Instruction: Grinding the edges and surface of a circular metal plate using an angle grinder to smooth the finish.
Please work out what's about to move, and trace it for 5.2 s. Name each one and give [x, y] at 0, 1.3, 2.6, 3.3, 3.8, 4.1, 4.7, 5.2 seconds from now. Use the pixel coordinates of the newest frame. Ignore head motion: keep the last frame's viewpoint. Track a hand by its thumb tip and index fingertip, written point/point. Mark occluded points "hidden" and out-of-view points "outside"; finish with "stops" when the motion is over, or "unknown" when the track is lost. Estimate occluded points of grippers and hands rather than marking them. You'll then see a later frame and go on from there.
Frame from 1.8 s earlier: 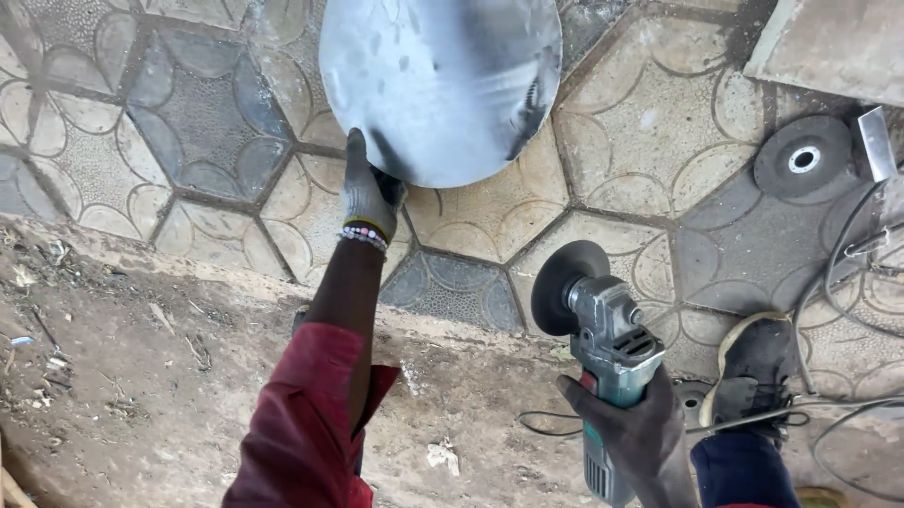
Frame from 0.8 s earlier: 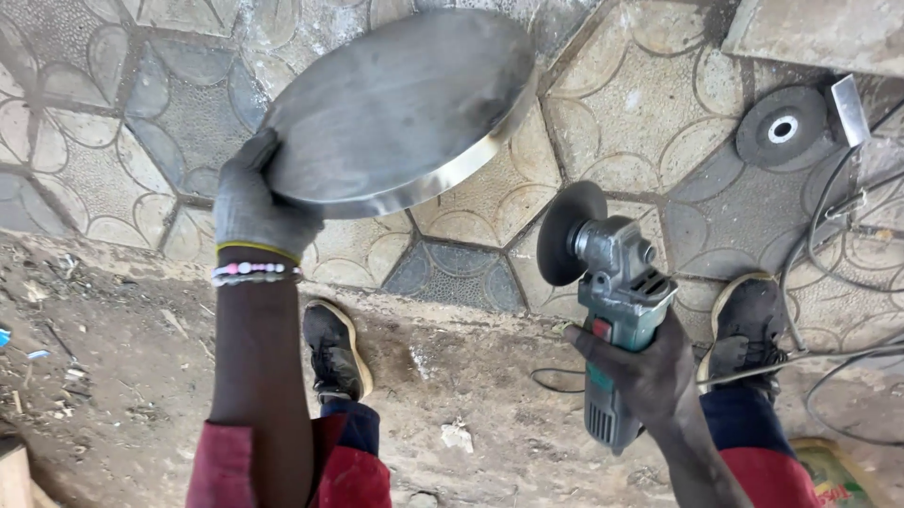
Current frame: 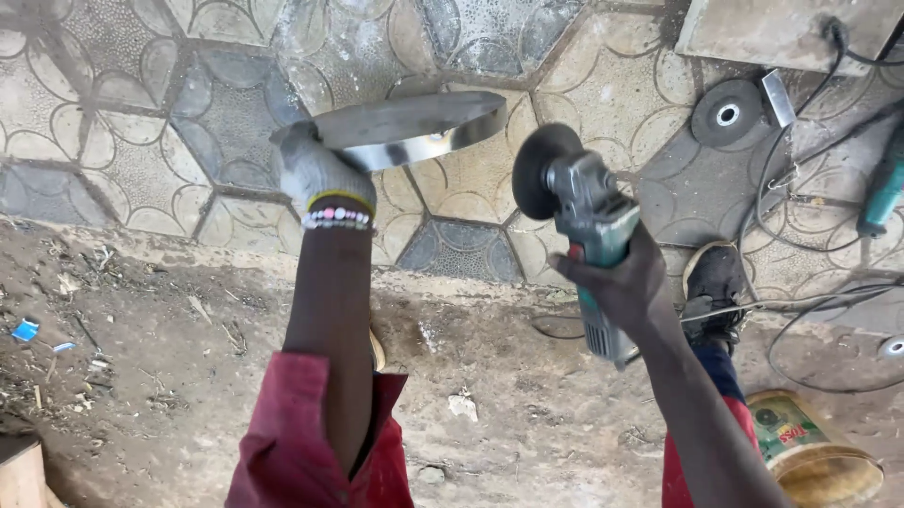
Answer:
round metal plate: [393, 127] [410, 105] [404, 98] [396, 103] [394, 107] [397, 111] [394, 115] [389, 113]
teal and silver angle grinder with black disc: [599, 240] [548, 165] [543, 167] [550, 175] [544, 184] [547, 179] [519, 203] [494, 224]
left hand: [318, 109]/[319, 112] [320, 79]/[324, 94] [314, 65]/[281, 67] [315, 65]/[307, 90] [311, 70]/[313, 87] [315, 81]/[315, 95] [315, 95]/[307, 112] [312, 93]/[306, 116]
right hand: [545, 253]/[589, 223] [505, 194]/[547, 145] [504, 192]/[549, 154] [510, 200]/[552, 165] [502, 208]/[546, 174] [505, 203]/[549, 176] [478, 230]/[518, 197] [458, 251]/[499, 203]

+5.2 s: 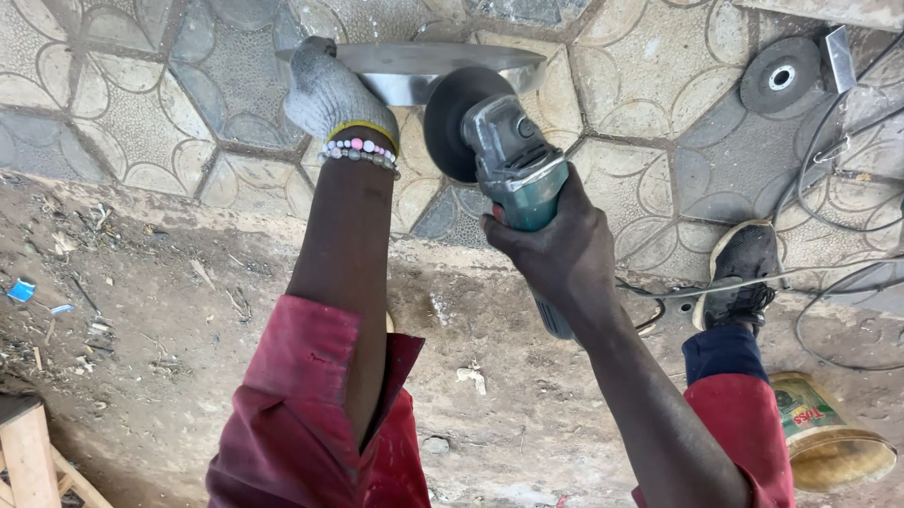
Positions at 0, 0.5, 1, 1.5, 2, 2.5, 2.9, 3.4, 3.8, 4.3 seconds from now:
teal and silver angle grinder with black disc: [524, 193] [512, 195] [522, 198] [530, 193] [525, 199] [520, 196] [518, 197] [528, 209] [574, 210] [563, 177]
left hand: [328, 44]/[321, 69] [327, 45]/[317, 69] [322, 41]/[318, 56] [317, 39]/[315, 52] [317, 40]/[304, 64] [314, 40]/[301, 58] [313, 43]/[311, 35] [311, 42]/[301, 51] [303, 54]/[282, 76] [303, 55]/[283, 87]
right hand: [486, 221]/[530, 171] [490, 225]/[531, 172] [495, 229]/[545, 178] [503, 221]/[547, 176] [501, 226]/[544, 182] [492, 226]/[537, 175] [492, 225]/[535, 178] [501, 237]/[543, 183] [532, 228]/[556, 199] [518, 196]/[560, 169]

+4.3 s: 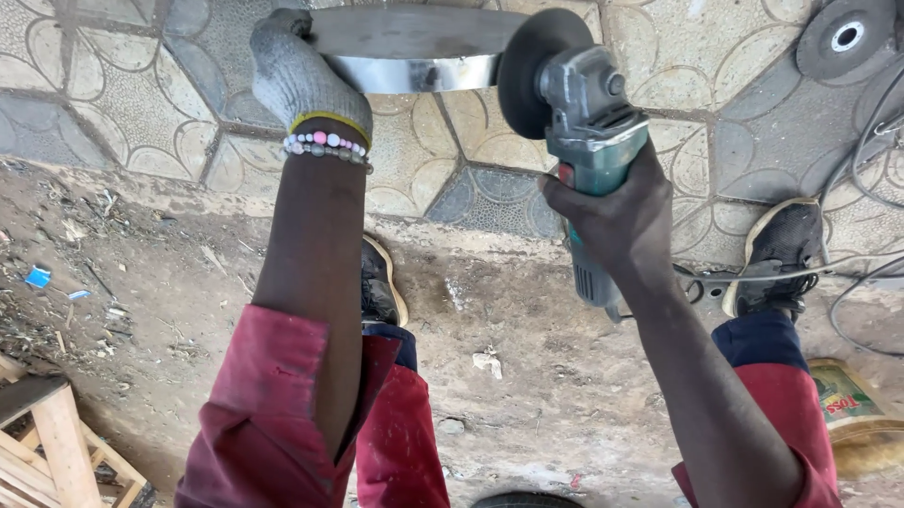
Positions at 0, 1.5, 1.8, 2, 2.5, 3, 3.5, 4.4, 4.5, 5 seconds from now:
round metal plate: [412, 42] [417, 49] [408, 66] [442, 76] [445, 88] [457, 90] [450, 85] [461, 83] stops
teal and silver angle grinder with black disc: [596, 158] [679, 160] [679, 218] [661, 227] [679, 223] [657, 219] [628, 201] [608, 203] [599, 206] [599, 228]
left hand: [305, 23]/[283, 61] [277, 10]/[302, 4] [368, 80]/[367, 76] [366, 85]/[346, 98] [344, 49]/[338, 48] [354, 68]/[353, 57] [353, 75]/[347, 69] [362, 69]/[348, 72] [362, 69]/[349, 71] [360, 74]/[345, 81]
right hand: [546, 180]/[592, 149] [611, 174]/[689, 129] [622, 229]/[665, 193] [608, 242]/[654, 205] [623, 238]/[664, 207] [597, 233]/[657, 190] [569, 212]/[645, 171] [554, 215]/[628, 160] [549, 221]/[616, 175] [543, 245]/[616, 186]

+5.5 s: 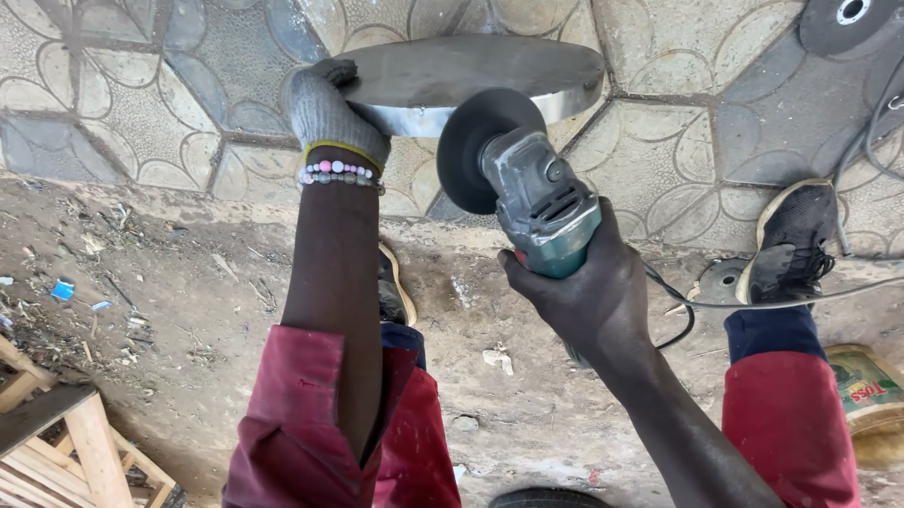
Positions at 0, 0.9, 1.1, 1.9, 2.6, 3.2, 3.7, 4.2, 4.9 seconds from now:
round metal plate: [455, 78] [454, 82] [456, 82] [420, 78] [424, 81] [420, 74] [415, 77] stops
teal and silver angle grinder with black disc: [551, 237] [535, 246] [588, 225] [666, 252] [599, 150] [601, 140] [595, 137] [579, 142] [574, 133]
left hand: [346, 76]/[339, 70] [348, 79]/[333, 84] [345, 82]/[334, 84] [317, 90]/[302, 106] [319, 88]/[300, 105] [313, 71]/[297, 97] [309, 77]/[293, 97] [311, 75]/[293, 104] [311, 74]/[296, 90]
right hand: [507, 259]/[568, 202] [495, 267]/[551, 229] [529, 245]/[586, 193] [609, 265]/[645, 223] [549, 175]/[599, 130] [548, 169]/[596, 124] [549, 163]/[599, 128] [531, 170]/[588, 124] [526, 166]/[585, 115]

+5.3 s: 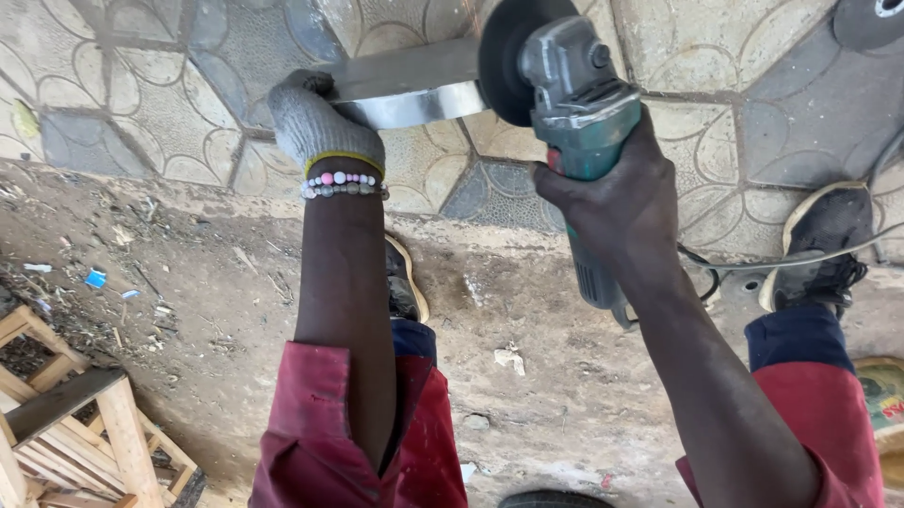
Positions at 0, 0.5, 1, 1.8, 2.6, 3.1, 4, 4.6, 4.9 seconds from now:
teal and silver angle grinder with black disc: [586, 138] [601, 134] [647, 150] [615, 138] [630, 139] [610, 169] [597, 155] [586, 143] [633, 153]
left hand: [326, 80]/[311, 104] [328, 80]/[313, 93] [317, 76]/[334, 69] [339, 82]/[334, 67] [329, 91]/[316, 89] [319, 102]/[315, 102] [313, 92]/[305, 98] [314, 91]/[302, 96] [308, 95]/[296, 106]
right hand: [536, 172]/[595, 126] [546, 164]/[611, 112] [585, 176]/[653, 117] [564, 166]/[623, 128] [577, 169]/[635, 128] [566, 194]/[612, 153] [553, 182]/[609, 136] [541, 173]/[594, 124] [579, 176]/[633, 127]

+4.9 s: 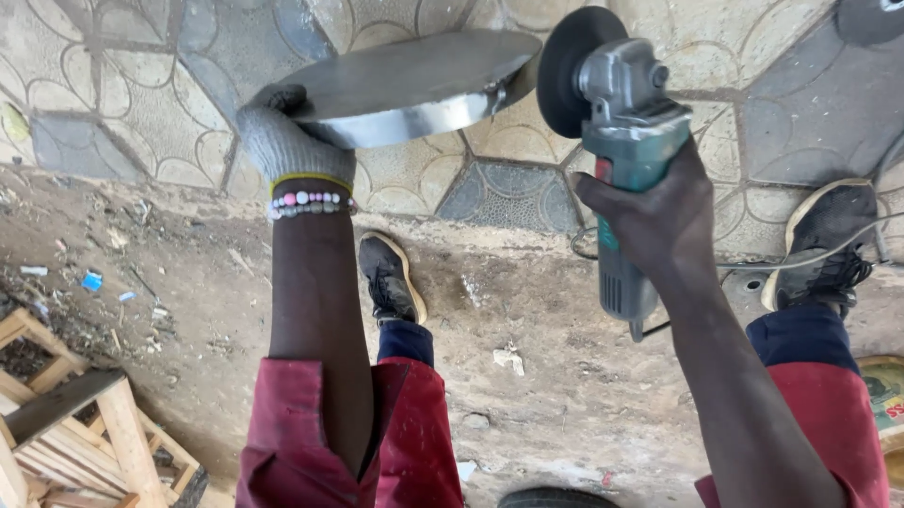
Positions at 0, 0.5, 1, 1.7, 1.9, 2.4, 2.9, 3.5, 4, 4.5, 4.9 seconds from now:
round metal plate: [403, 85] [405, 102] [405, 105] [415, 99] [425, 106] [439, 227] [500, 218] [484, 232] [463, 211] stops
teal and silver angle grinder with black disc: [633, 155] [522, 246] [522, 243] [593, 251] [624, 272] [709, 251] [761, 221] [738, 208] [665, 183] [644, 196] [653, 193]
left hand: [299, 98]/[286, 110] [309, 125]/[293, 146] [311, 126]/[300, 130] [300, 122]/[320, 152] [363, 169]/[366, 173] [362, 268]/[382, 289] [429, 261]/[441, 276] [428, 275]/[436, 283] [407, 242]/[409, 244] [412, 232]/[415, 235] [417, 237]/[418, 239]
right hand: [577, 179]/[632, 128] [486, 278]/[528, 216] [482, 272]/[525, 222] [537, 270]/[583, 229] [564, 296]/[610, 252] [656, 282]/[698, 233] [707, 253]/[747, 200] [680, 244]/[716, 184] [612, 225]/[666, 155] [598, 234]/[652, 163] [610, 230]/[665, 162]

